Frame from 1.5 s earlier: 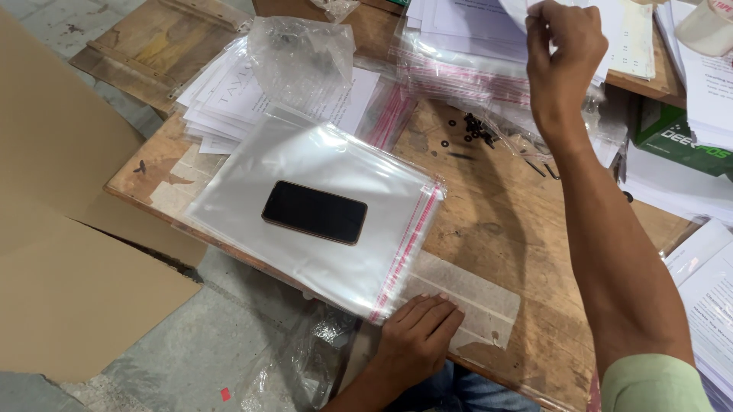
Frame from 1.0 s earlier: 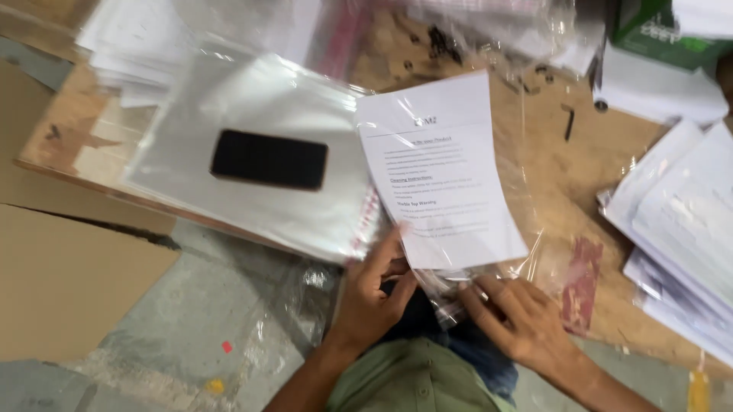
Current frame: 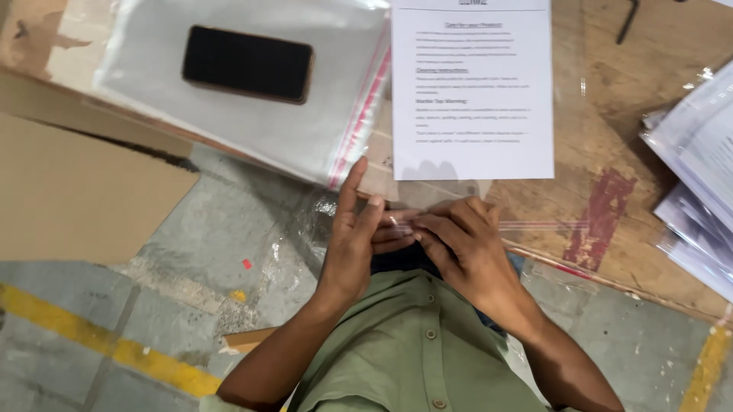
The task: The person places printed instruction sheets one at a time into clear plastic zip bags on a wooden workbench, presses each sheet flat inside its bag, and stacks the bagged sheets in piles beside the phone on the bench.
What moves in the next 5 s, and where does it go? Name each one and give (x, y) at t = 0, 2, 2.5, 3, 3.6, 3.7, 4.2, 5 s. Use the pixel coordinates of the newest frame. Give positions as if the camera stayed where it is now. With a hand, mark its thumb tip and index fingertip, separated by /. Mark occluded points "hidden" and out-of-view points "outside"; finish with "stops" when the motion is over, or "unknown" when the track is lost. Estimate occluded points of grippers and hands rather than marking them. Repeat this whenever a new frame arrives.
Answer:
LUMZ instruction sheet in clear plastic bag: (479, 86) (400, 151) (488, 104) (485, 120) (478, 106) (479, 107) (488, 106) (482, 113)
left hand: (377, 200)/(363, 162) (393, 218)/(403, 193) (386, 220)/(387, 208) (385, 191)/(377, 183) (380, 186)/(358, 149) (381, 184)/(357, 148) (376, 185)/(355, 147) (447, 213)/(414, 135)

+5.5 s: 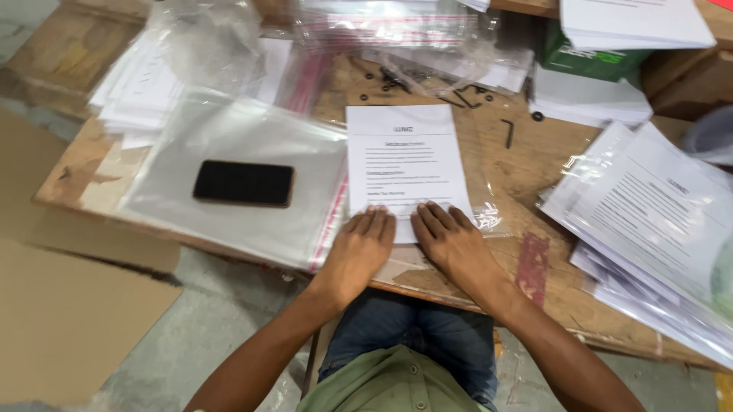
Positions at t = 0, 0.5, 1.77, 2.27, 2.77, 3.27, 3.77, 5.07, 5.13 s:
LUMZ instruction sheet in clear plastic bag: (410, 174) (684, 190) (659, 213) stops
LUMZ instruction sheet in clear plastic bag: hidden (354, 8) (354, 8) (354, 8) (355, 22) (382, 116) (403, 170) (401, 181) (402, 182)
left hand: (372, 238)/(385, 214) (347, 252)/(363, 215) (370, 253)/(369, 236) (370, 257)/(371, 238) (368, 256)/(370, 239) (370, 257)/(350, 221) (393, 240)/(372, 188) (364, 287)/(345, 259) (362, 286)/(346, 261)
right hand: (425, 241)/(414, 213) outside/(728, 246) (470, 158)/(472, 126) (367, 23)/(353, 21) outside (438, 223)/(439, 211) (455, 267)/(449, 240) (391, 300)/(385, 284) (387, 302)/(381, 286)

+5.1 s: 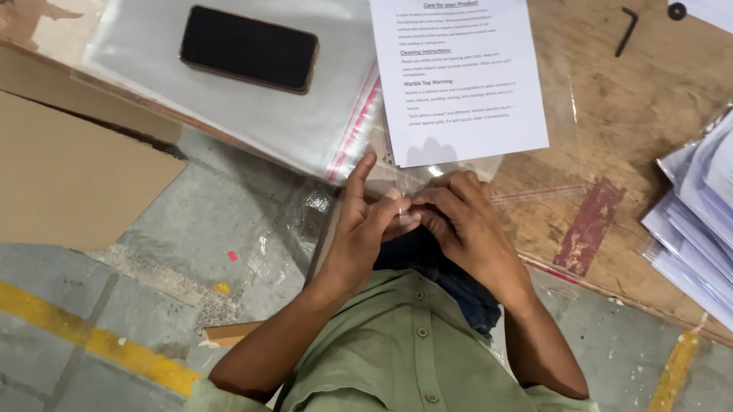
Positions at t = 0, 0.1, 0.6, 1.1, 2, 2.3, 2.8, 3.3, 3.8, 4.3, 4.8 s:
left hand: (392, 198)/(371, 159) (390, 197)/(372, 162) (378, 196)/(375, 173) (394, 197)/(382, 169) (361, 184)/(363, 150) (377, 211)/(401, 181) (395, 166)/(393, 158) (396, 159)/(383, 109) (387, 148)/(368, 94) (462, 205)/(467, 139) (456, 208)/(448, 124)
right hand: (421, 218)/(418, 199) (416, 219)/(413, 200) (415, 221)/(409, 205) (429, 228)/(412, 208) outside (550, 394)/(526, 371) (526, 220)/(543, 174) (538, 185)/(543, 178) (543, 180)/(567, 176) (467, 187)/(498, 129) (485, 187)/(500, 141)

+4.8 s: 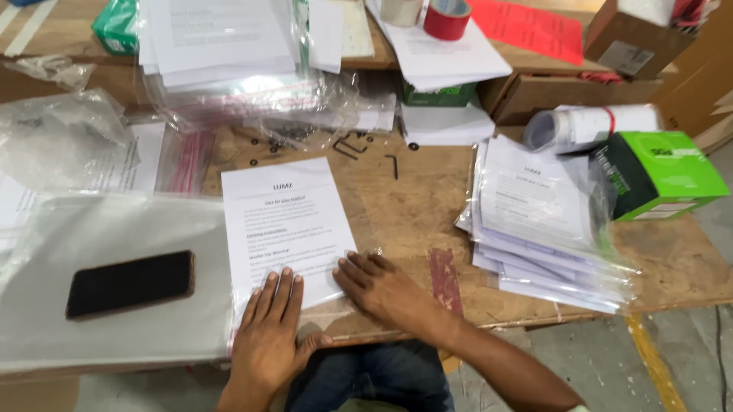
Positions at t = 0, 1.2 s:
LUMZ instruction sheet in clear plastic bag: (293, 238) (552, 219)
left hand: (332, 335)/(296, 278) (264, 304)/(279, 274)
right hand: (350, 306)/(341, 270) (621, 296)/(597, 259)

